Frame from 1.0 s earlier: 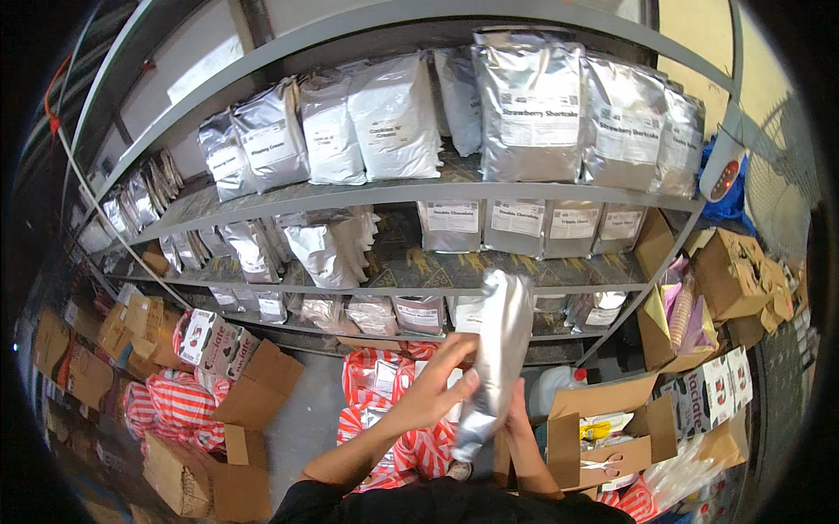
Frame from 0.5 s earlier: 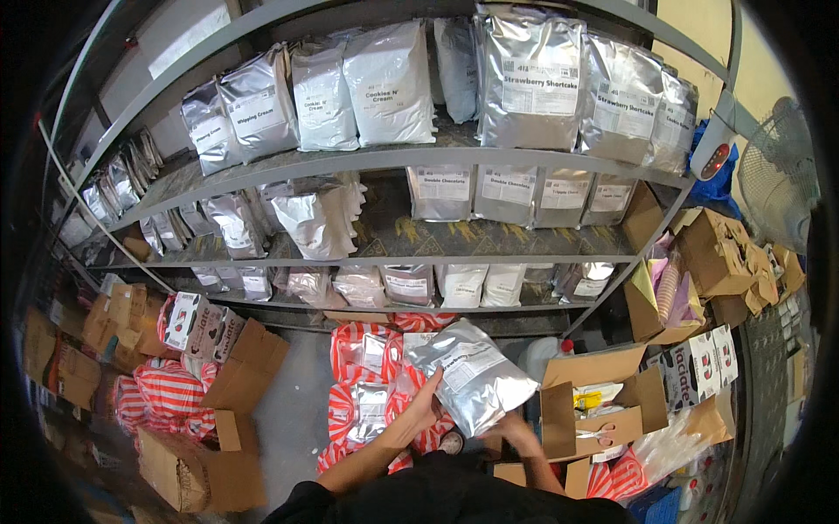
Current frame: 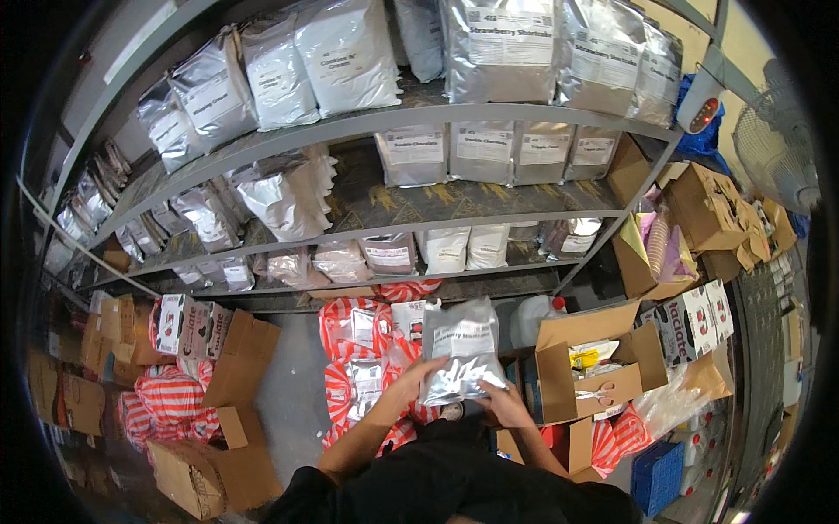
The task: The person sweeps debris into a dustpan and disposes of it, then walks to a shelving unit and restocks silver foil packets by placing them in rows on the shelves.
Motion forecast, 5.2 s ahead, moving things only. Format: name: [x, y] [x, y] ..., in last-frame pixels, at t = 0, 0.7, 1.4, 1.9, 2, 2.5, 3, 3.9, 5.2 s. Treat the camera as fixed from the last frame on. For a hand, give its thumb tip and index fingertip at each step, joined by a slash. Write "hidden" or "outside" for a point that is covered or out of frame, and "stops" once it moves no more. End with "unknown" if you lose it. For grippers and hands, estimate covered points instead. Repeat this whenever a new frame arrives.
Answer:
silver Strawberry Shortcake foil packet: [461, 351] [588, 168] outside outside outside outside outside stops
white powder packet: [419, 35] [419, 35] [419, 35] [419, 35] [419, 35] [419, 35] [419, 35] [419, 24] [227, 242]
left hand: [443, 357]/[449, 357] [504, 193]/[513, 158] outside outside outside outside [519, 176]/[523, 159] [432, 30]/[400, 30] [190, 267]/[199, 257]
right hand: [485, 384]/[482, 375] [640, 180]/[610, 156] outside/[639, 22] [568, 5]/outside [568, 0]/outside outside outside [512, 61]/[548, 34] [520, 54]/[552, 35]

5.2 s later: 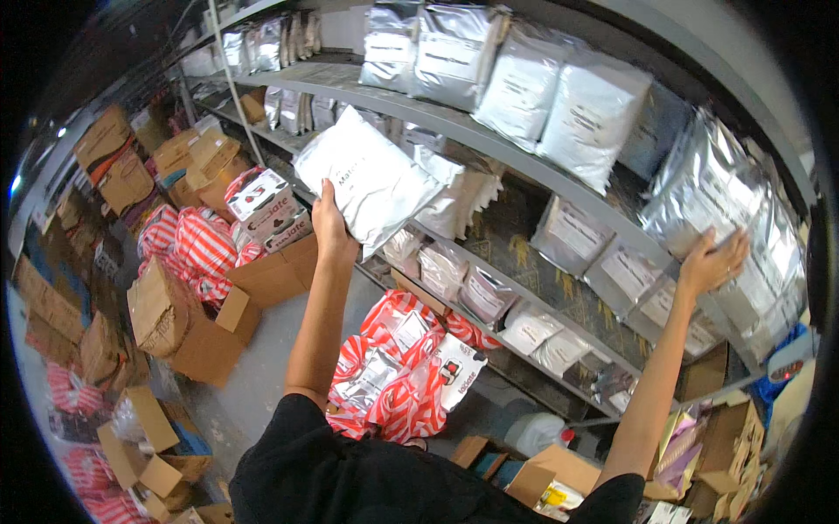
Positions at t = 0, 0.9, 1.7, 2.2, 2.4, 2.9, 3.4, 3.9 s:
white powder packet: [367, 178] [314, 82] [320, 79] stops
white powder packet: [654, 131] [654, 131] [647, 138] [643, 142] [641, 143] [654, 160] [367, 192] [300, 69]
left hand: [326, 176]/[338, 173] [365, 85]/[362, 72] unknown

